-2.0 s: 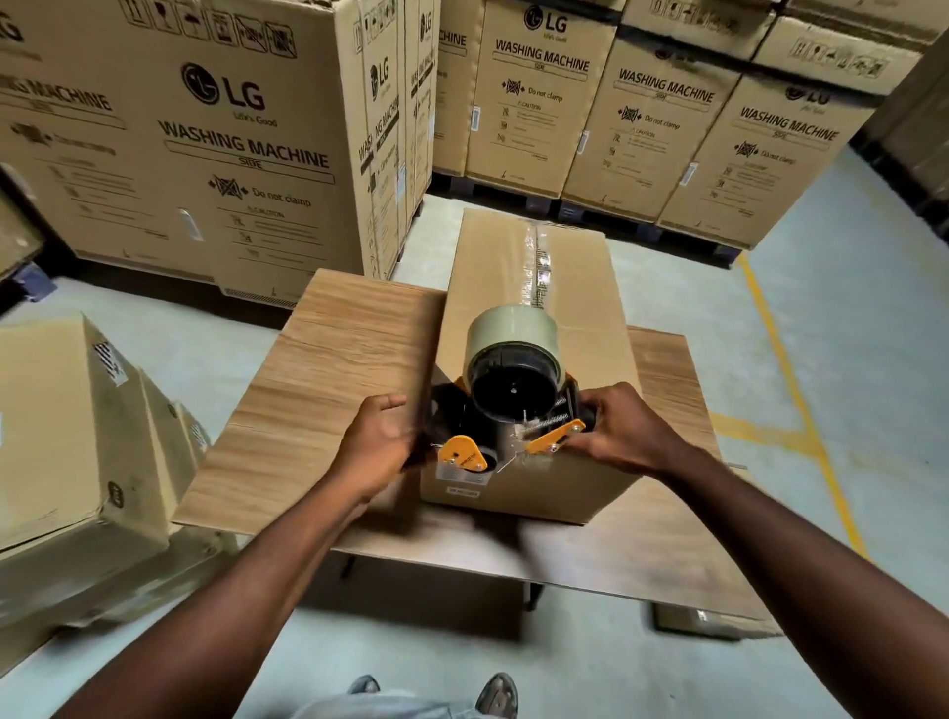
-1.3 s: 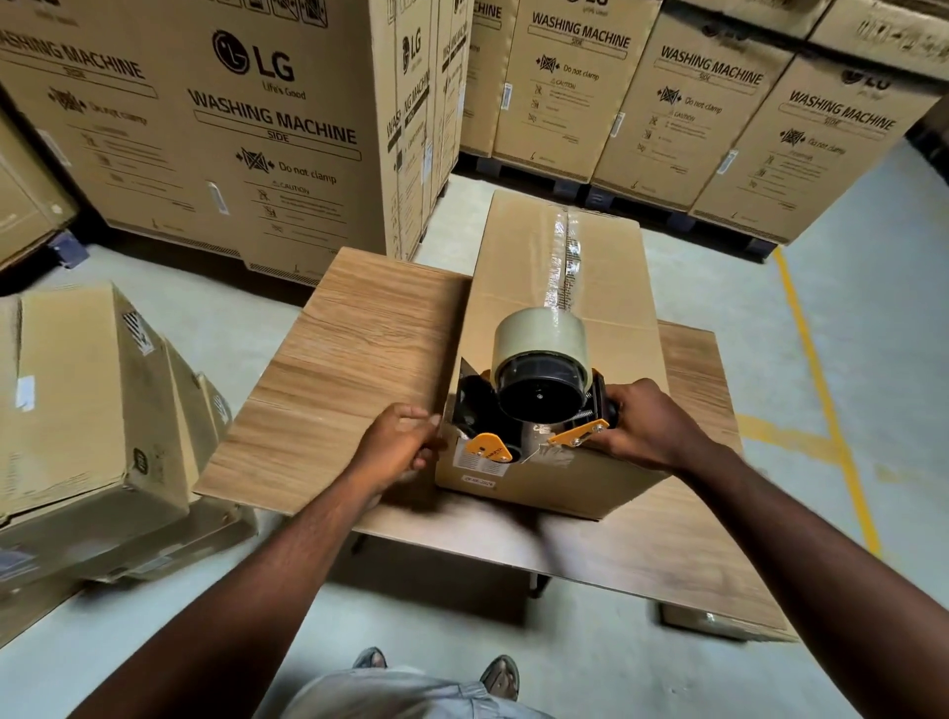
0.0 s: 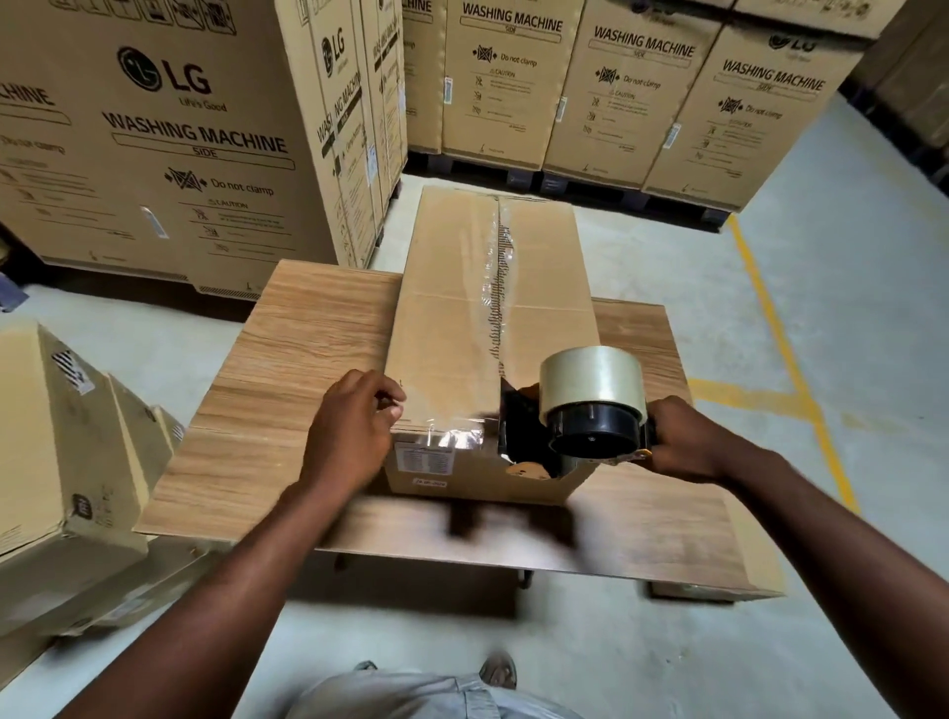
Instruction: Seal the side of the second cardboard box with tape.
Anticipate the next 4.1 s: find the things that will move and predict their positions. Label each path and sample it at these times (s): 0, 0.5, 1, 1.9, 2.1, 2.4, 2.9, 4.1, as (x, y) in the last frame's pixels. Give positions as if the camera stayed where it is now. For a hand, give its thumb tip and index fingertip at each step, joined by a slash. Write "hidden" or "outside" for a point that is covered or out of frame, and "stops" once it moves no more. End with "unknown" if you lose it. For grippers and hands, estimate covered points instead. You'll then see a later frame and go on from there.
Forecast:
taped brown cardboard box: (492, 326) (505, 330) (515, 334) (521, 341) (517, 341) (519, 342) (523, 344) (527, 346)
orange and black tape dispenser: (581, 426) (573, 424) (658, 436) (707, 455) (664, 450) (631, 481) (671, 487) (661, 485)
left hand: (392, 411)/(402, 399) (469, 420)/(500, 418) (500, 422)/(495, 421) (585, 436)/(577, 433) (584, 434)/(579, 433) (581, 431)/(579, 430) (583, 431)/(579, 432) (596, 445)/(575, 430)
right hand: (617, 453)/(638, 456) (612, 456)/(632, 459) (694, 461)/(691, 463) (745, 491)/(729, 488) (709, 483)/(713, 496) (694, 519)/(708, 527) (641, 504)/(635, 529) (626, 445)/(619, 419)

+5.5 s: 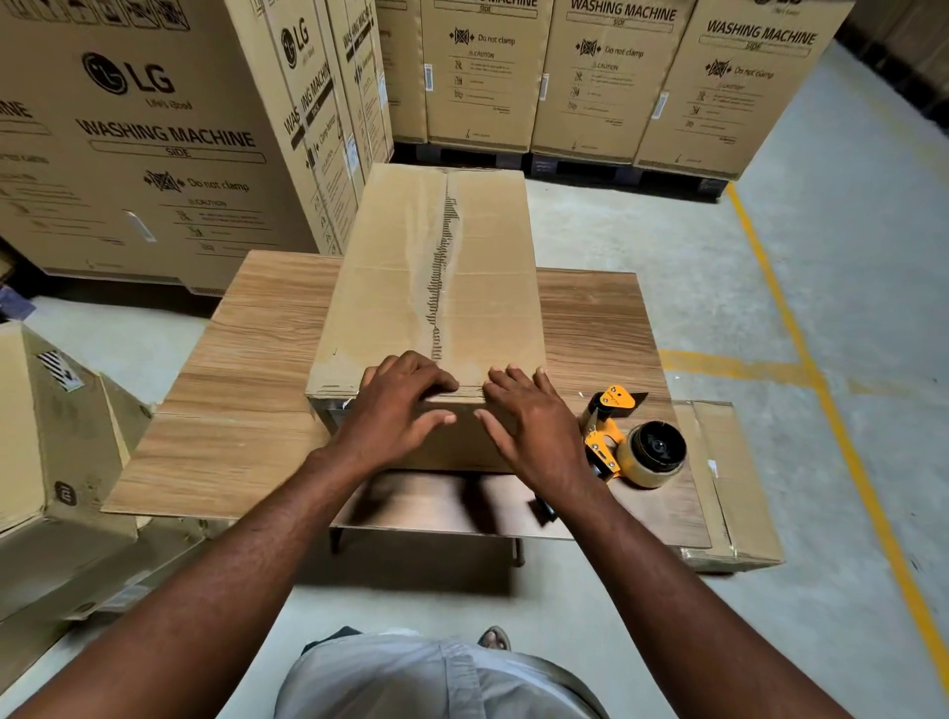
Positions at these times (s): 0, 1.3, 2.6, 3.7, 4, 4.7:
taped brown cardboard box: (437, 304) (419, 289) (393, 292) (389, 299) (323, 323) (332, 346)
left hand: (452, 414)/(453, 385) (363, 404)/(385, 357) (355, 470)/(310, 395) (328, 382)/(316, 358) (342, 436)/(292, 413) (286, 379)/(261, 353)
right hand: (487, 412)/(488, 392) (419, 421)/(399, 371) (308, 389)/(351, 363) (318, 450)/(349, 392) (339, 486)/(369, 426) (520, 424)/(504, 361)

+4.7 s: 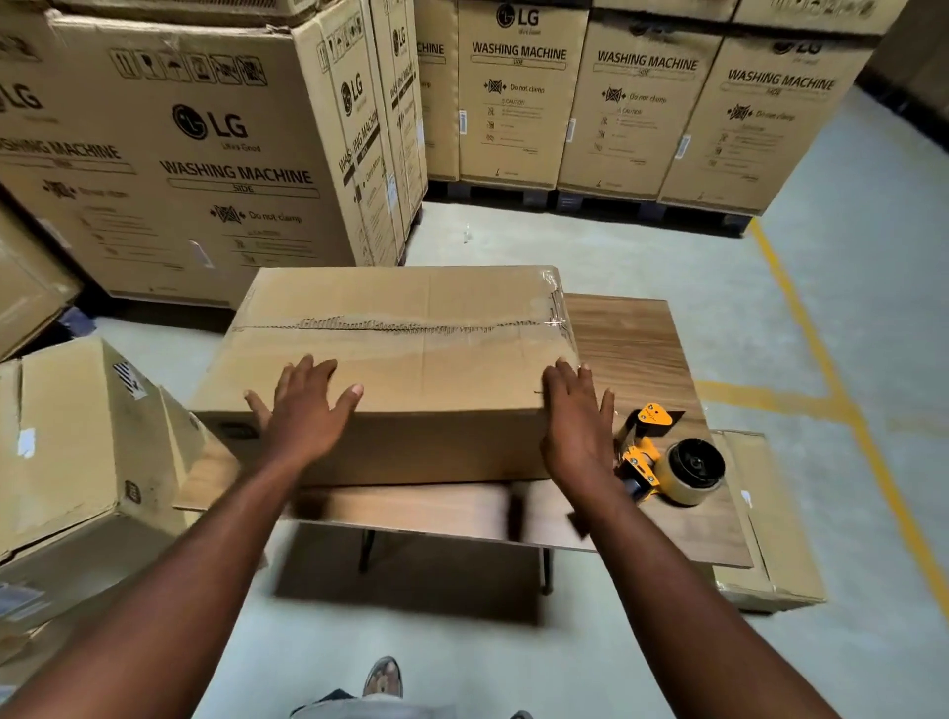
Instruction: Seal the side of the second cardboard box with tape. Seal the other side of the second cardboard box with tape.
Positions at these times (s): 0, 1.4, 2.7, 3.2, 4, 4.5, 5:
taped brown cardboard box: (397, 356) (435, 331) (483, 357) (481, 353) (460, 344) stops
orange and black tape dispenser: (658, 463) (658, 463) (655, 467) (668, 460) (618, 349) (528, 381) (453, 402)
left hand: (356, 384)/(332, 361) (302, 322)/(290, 310) (455, 435)/(448, 406) (467, 466)/(457, 416) (463, 375)/(506, 395) (396, 410)/(437, 427) (343, 437)/(360, 439)
right hand: (568, 432)/(552, 373) (331, 430)/(348, 347) (611, 484)/(612, 499) (624, 461)/(627, 469) (568, 416)/(572, 415) (510, 435)/(516, 418) (483, 431)/(499, 429)

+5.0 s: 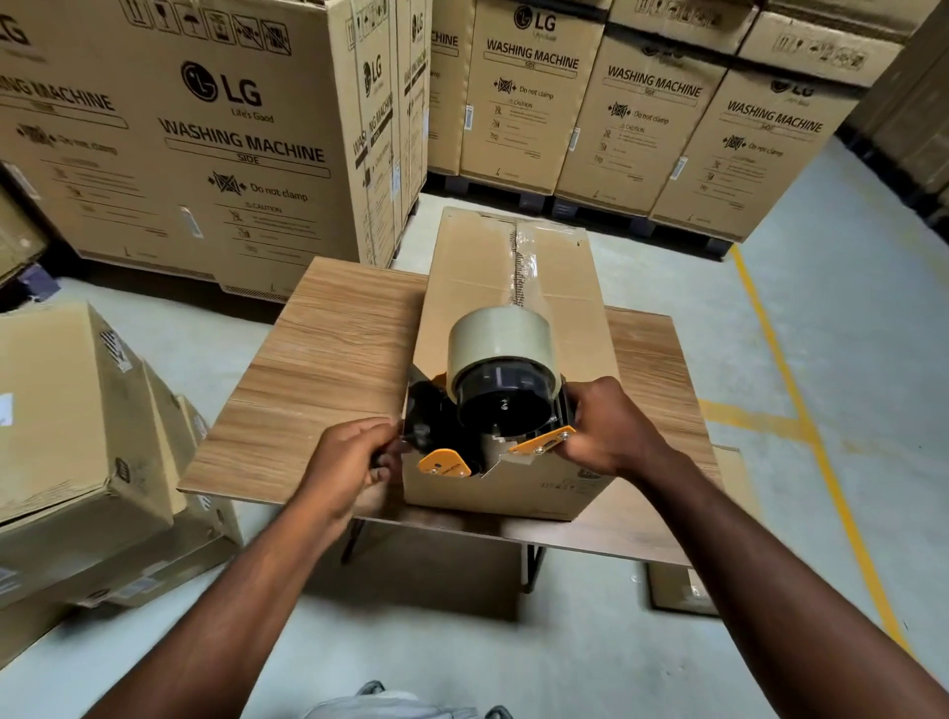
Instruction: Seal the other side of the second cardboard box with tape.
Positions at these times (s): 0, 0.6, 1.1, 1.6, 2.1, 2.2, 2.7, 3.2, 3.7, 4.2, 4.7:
taped brown cardboard box: (512, 341) (512, 341) (512, 341) (512, 341) (518, 348) (521, 350) (527, 353) (539, 362) stops
orange and black tape dispenser: (492, 400) (484, 404) (483, 404) (480, 412) (572, 439) (595, 431) (586, 425) (695, 439) (690, 441) (703, 459) (647, 481)
left hand: (395, 429)/(412, 432) (390, 421)/(397, 415) (388, 425)/(395, 434) (410, 410)/(403, 386) (419, 413)/(419, 401) (420, 414)/(424, 403) (526, 497)/(508, 415) (528, 504)/(521, 412) (614, 516)/(607, 425) (615, 519)/(606, 425) (611, 523)/(603, 423)
right hand: (542, 432)/(556, 432) (537, 432)/(549, 427) (543, 430)/(562, 428) (544, 439)/(561, 436) (620, 463)/(637, 464) (640, 462)/(645, 467) (635, 460)/(649, 465) (725, 477)/(715, 470) (727, 485)/(708, 485) (754, 499)/(757, 503) (695, 523)/(702, 527)

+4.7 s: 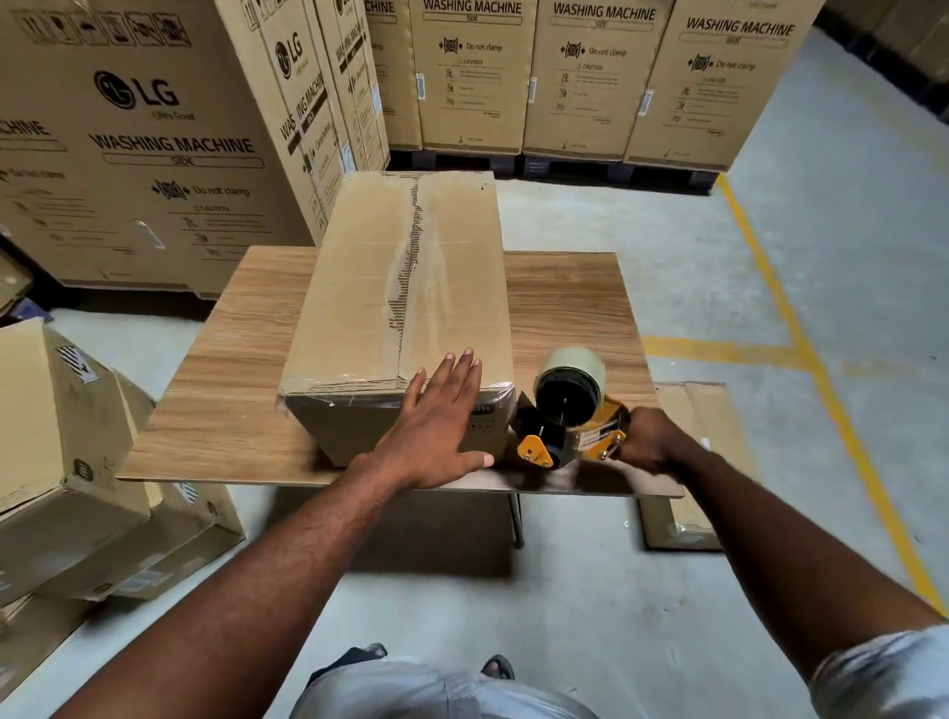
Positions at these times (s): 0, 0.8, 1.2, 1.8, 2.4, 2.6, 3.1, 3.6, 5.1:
orange and black tape dispenser: (566, 415) (587, 419) stops
left hand: (493, 453)/(476, 356) (495, 451)/(475, 356) (495, 451)/(475, 356) (491, 394)/(483, 347) (439, 388)/(432, 343) (424, 406)/(429, 345) (415, 396)/(406, 340) (362, 403)/(367, 349) (296, 449)/(279, 417)
right hand: (605, 448)/(614, 452) (526, 387)/(509, 381) (504, 400)/(510, 377) (506, 380)/(494, 350) (482, 396)/(478, 369) (477, 402)/(475, 363) (451, 401)/(444, 378) (420, 415)/(396, 358) (302, 411)/(338, 345)

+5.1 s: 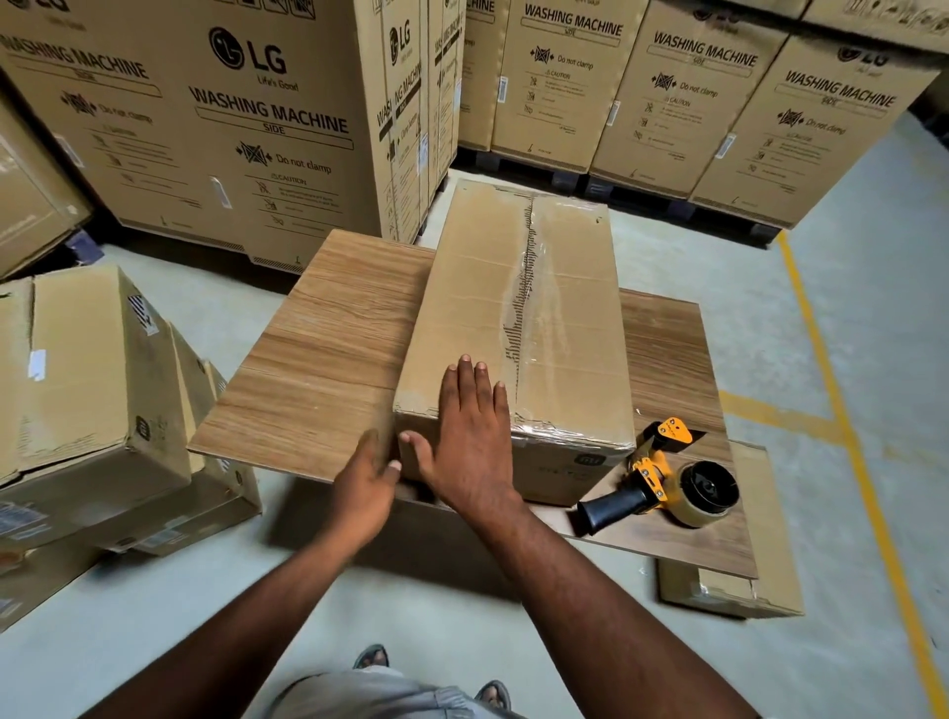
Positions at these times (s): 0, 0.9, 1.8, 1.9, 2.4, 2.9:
left hand: (391, 465)/(375, 426) (515, 406)/(519, 363) (520, 263)/(528, 230) (519, 249)/(529, 217) (523, 204)/(526, 183) (483, 216)/(456, 195)
right hand: (414, 431)/(457, 369) (520, 407)/(525, 374) (516, 226)/(526, 224) (517, 212)/(527, 211) (535, 194)/(547, 187) (577, 227)/(594, 225)

